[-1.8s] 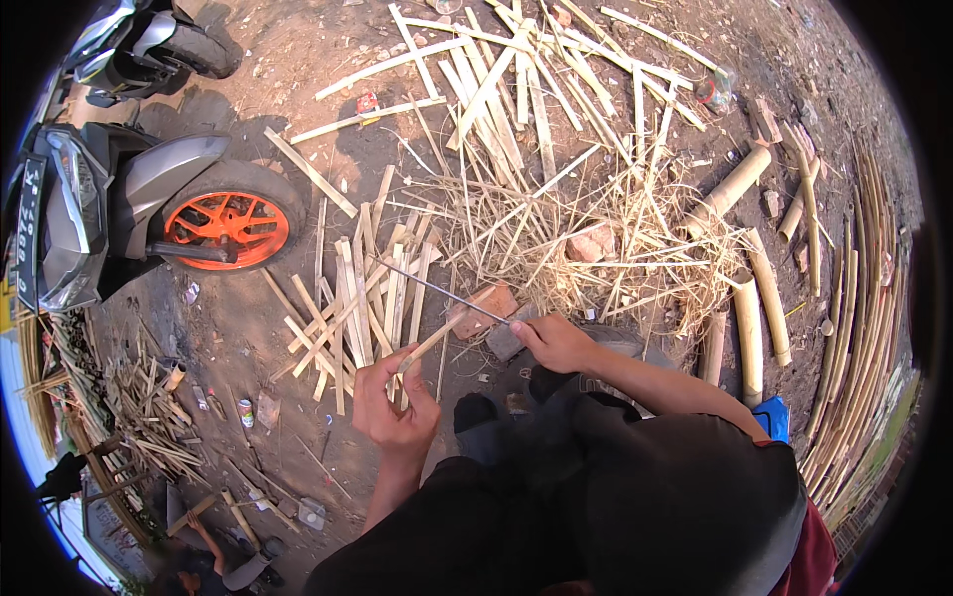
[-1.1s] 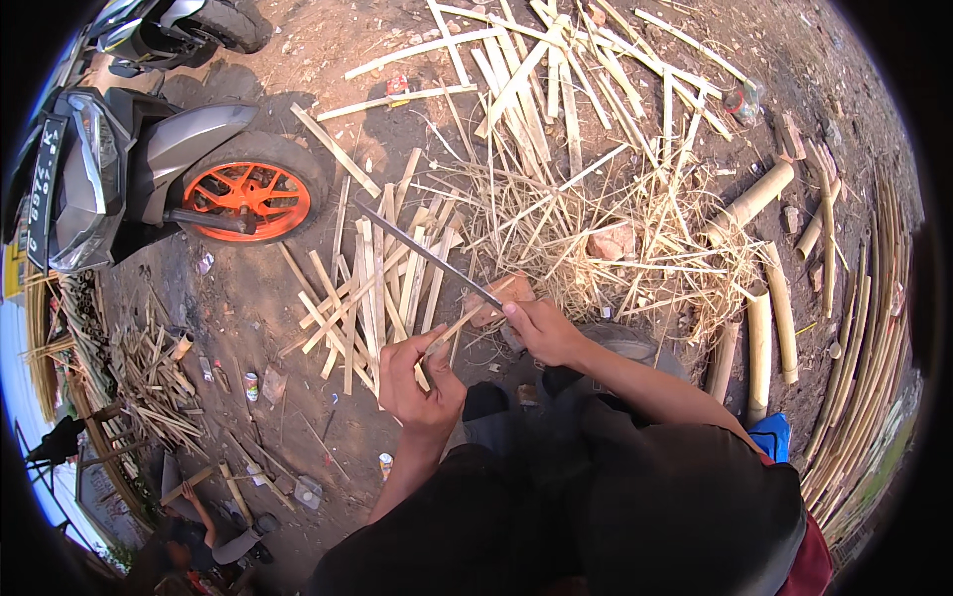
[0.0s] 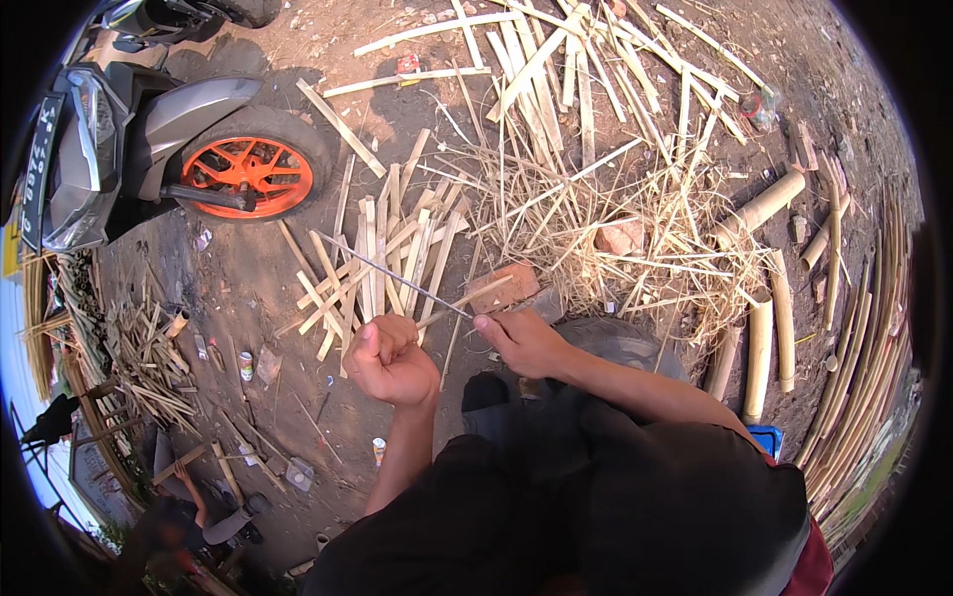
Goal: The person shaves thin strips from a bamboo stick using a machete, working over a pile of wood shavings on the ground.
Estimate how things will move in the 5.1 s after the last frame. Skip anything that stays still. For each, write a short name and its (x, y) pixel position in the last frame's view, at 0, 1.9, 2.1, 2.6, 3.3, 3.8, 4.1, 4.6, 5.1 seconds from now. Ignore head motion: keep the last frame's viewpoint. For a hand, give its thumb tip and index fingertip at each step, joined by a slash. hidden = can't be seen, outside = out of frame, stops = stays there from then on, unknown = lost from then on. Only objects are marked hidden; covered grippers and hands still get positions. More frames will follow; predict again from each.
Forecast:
machete: (410, 283) (425, 304) (420, 315) (441, 301) (509, 296) (540, 282) (598, 267) (622, 228) (622, 228)
flat pale bamboo strip: (454, 305) (428, 315) (428, 319) (428, 317) (421, 312) (343, 318) (401, 302) (411, 315) (411, 315)
left hand: (361, 328)/(383, 363) (325, 330)/(347, 359) (327, 334)/(347, 363) (335, 328)/(359, 358) (304, 326)/(326, 348) (251, 413)/(265, 416) (354, 432)/(363, 431) (395, 431)/(391, 428) unknown
right hand: (481, 318)/(501, 342) (492, 325)/(516, 343) (486, 329)/(515, 346) (513, 322)/(540, 338) (543, 308)/(565, 329) (590, 303)/(608, 331) (613, 306)/(630, 327) (621, 256)/(640, 253) (575, 174)/(592, 159)

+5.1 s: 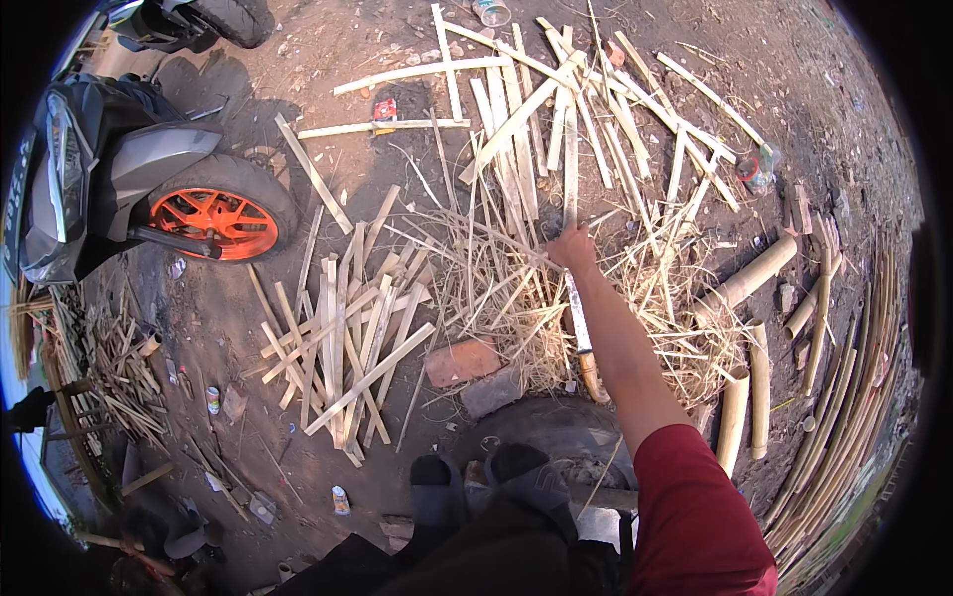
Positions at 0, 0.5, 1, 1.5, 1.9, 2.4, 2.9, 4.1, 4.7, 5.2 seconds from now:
machete: (581, 331) (581, 331) (581, 331) (581, 331) (581, 331) (643, 317) (638, 311) (660, 310) (472, 345) (476, 349)
wide greenish-tan bamboo strip: (570, 171) (572, 180) (654, 142) (653, 193) (514, 326) (463, 412) (375, 454) (371, 437) (382, 404) (391, 418)
right hand: (552, 245)/(573, 227) (558, 239)/(566, 239) (728, 183)/(734, 187) (719, 260)/(718, 261) (505, 405)/(507, 401) (593, 360)/(625, 352) (598, 369)/(616, 356) (630, 361)/(632, 369) (513, 409)/(540, 411) (522, 416)/(547, 415)

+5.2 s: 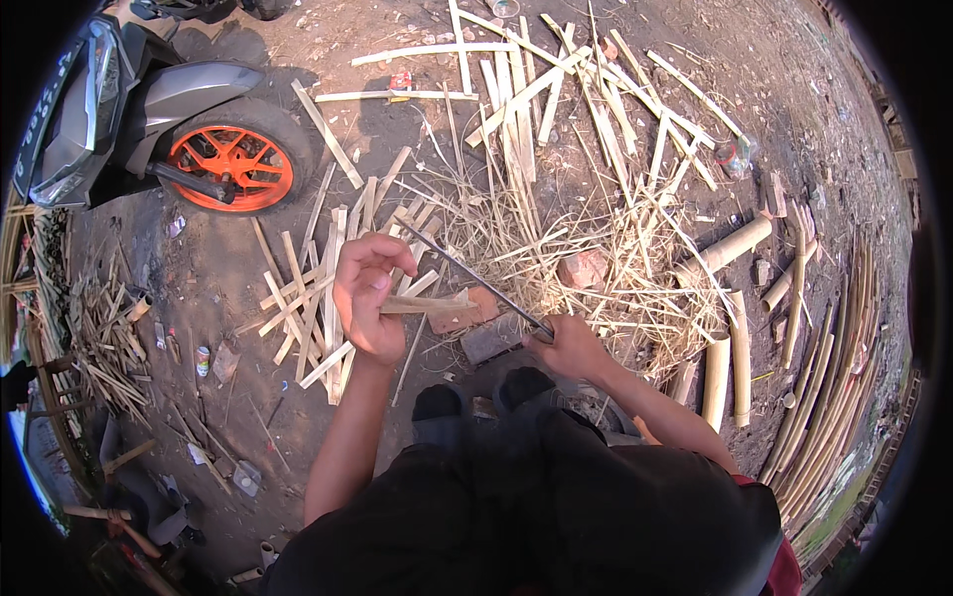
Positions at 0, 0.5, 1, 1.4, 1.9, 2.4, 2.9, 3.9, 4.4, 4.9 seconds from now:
machete: (481, 282) (496, 332) (488, 334) (510, 155) (491, 315) (468, 293) (462, 284) (483, 297) (466, 290) (462, 306)
wide greenish-tan bamboo strip: (421, 305) (442, 319) (429, 333) (430, 312) (439, 316) (400, 276) (416, 263) (418, 269) (415, 273) (402, 293)
left hand: (376, 280)/(393, 250) (384, 312)/(402, 339) (375, 317)/(393, 342) (381, 320)/(394, 339) (402, 319)/(409, 335) (376, 236)/(373, 240) (409, 173)/(373, 204) (365, 196)/(354, 223) (369, 213)/(354, 240) (358, 239)/(347, 269)
right hand: (527, 340)/(549, 342) (519, 343)/(535, 341) (520, 350)/(530, 343) (507, 257)/(526, 280) (517, 337)/(528, 333) (504, 343)/(520, 336) (497, 322)/(515, 319) (508, 329)/(523, 335) (502, 331)/(514, 334) (491, 334)/(505, 337)

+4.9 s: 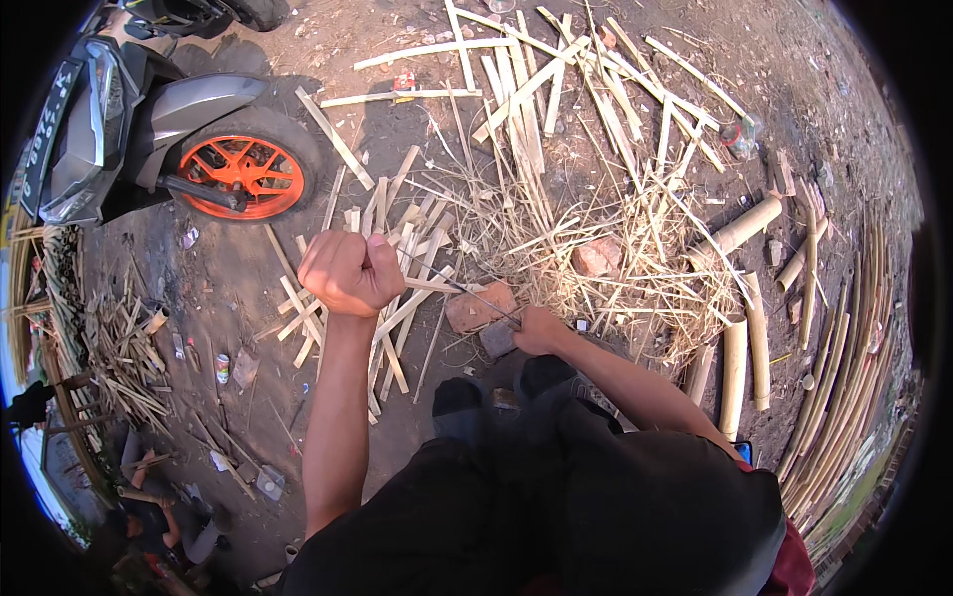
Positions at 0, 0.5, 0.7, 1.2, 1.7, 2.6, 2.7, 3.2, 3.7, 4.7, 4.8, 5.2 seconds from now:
machete: (479, 298) (497, 279) (480, 226) (509, 232) (486, 228) (521, 234) (522, 298) (538, 309) (541, 312) (501, 294) (507, 301) (478, 196)
wide greenish-tan bamboo strip: (420, 285) (431, 268) (445, 267) (474, 265) (465, 262) (465, 263) (456, 261) (463, 267) (462, 268) (429, 313) (434, 307) (481, 311)
left hand: (375, 235)/(365, 264) (384, 228)/(377, 254) (400, 234)/(392, 265) (445, 216)/(429, 245) (419, 227)/(410, 259) (418, 224)/(410, 253) (416, 223)/(409, 252) (411, 225)/(406, 252) (400, 231)/(397, 263) (332, 348)/(356, 338) (366, 348)/(378, 318) (483, 333)/(469, 319)
right hand: (510, 326)/(524, 328) (537, 321)/(548, 325) (525, 303)/(537, 309) (547, 307)/(559, 317) (527, 313)/(536, 317) (547, 320)/(555, 323) (556, 330)/(567, 334) (562, 336)/(569, 331) (561, 347)/(575, 352) (531, 317)/(551, 342) (536, 317)/(555, 343) (564, 296)/(571, 343)

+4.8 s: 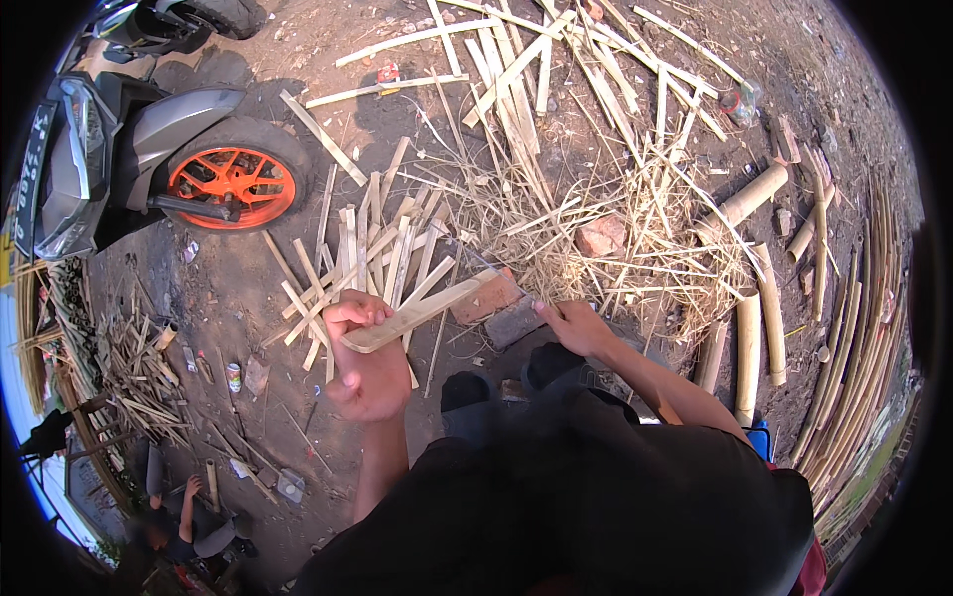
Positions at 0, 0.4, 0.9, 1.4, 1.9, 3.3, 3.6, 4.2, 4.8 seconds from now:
machete: (506, 289) (459, 186) (413, 293) (416, 296) (423, 291) (513, 259) (490, 260) (451, 203) (500, 245)
wide greenish-tan bamboo strip: (420, 310) (468, 313) (475, 306) (480, 306) (481, 297) (500, 272) (496, 279) (486, 253) (492, 255)
left hand: (352, 361)/(364, 326) (473, 334)/(455, 323) (486, 333)/(465, 328) (489, 330)/(476, 325) (489, 327)/(476, 322) (482, 153)/(511, 1) (473, 154)/(500, 52) (479, 253)/(471, 239) (483, 251)/(475, 237)
right hand: (538, 304)/(560, 329) (559, 288)/(571, 335) (559, 365)/(589, 373) (564, 370)/(603, 374) (568, 367)/(606, 373) (589, 302)/(635, 336) (574, 299)/(625, 335) (548, 286)/(583, 310) (545, 284)/(580, 311)

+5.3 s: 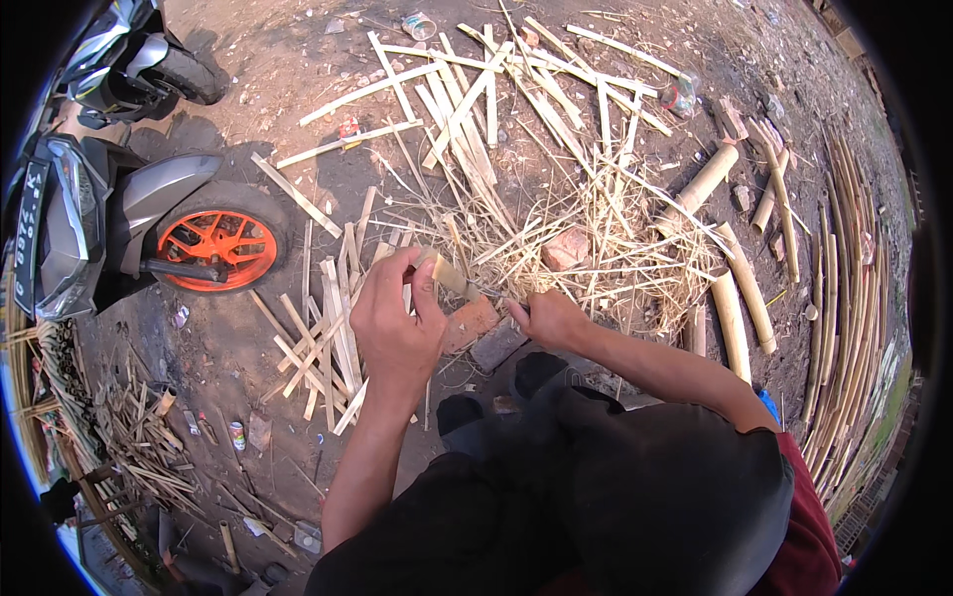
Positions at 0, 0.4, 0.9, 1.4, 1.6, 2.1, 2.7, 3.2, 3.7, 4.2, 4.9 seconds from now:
machete: (476, 283) (469, 281) (460, 280) (508, 291) (506, 294) (402, 244) (432, 284) (395, 282) (433, 300) (488, 299) (436, 308)
wide greenish-tan bamboo strip: (444, 273) (430, 263) (414, 264) (426, 278) (437, 291) (455, 290) (444, 299) (445, 305) (426, 304) (423, 308) (448, 303)
left hand: (424, 263)/(415, 251) (389, 247)/(381, 239) (363, 247)/(357, 240) (363, 273)/(358, 269) (396, 307)/(380, 300) (435, 313)/(429, 298) (417, 330)/(407, 322) (417, 337)/(406, 332) (373, 342)/(365, 338) (366, 344)/(359, 337) (408, 331)/(401, 324)
right hand: (508, 301)/(533, 320) (499, 303)/(526, 327) (494, 301)/(519, 327) (535, 304)/(555, 317) (530, 308)/(547, 334) (493, 298)/(495, 342) (497, 326)/(505, 355) (479, 318)/(495, 346) (495, 327)/(508, 348) (528, 314)/(551, 338) (500, 336)/(520, 355)

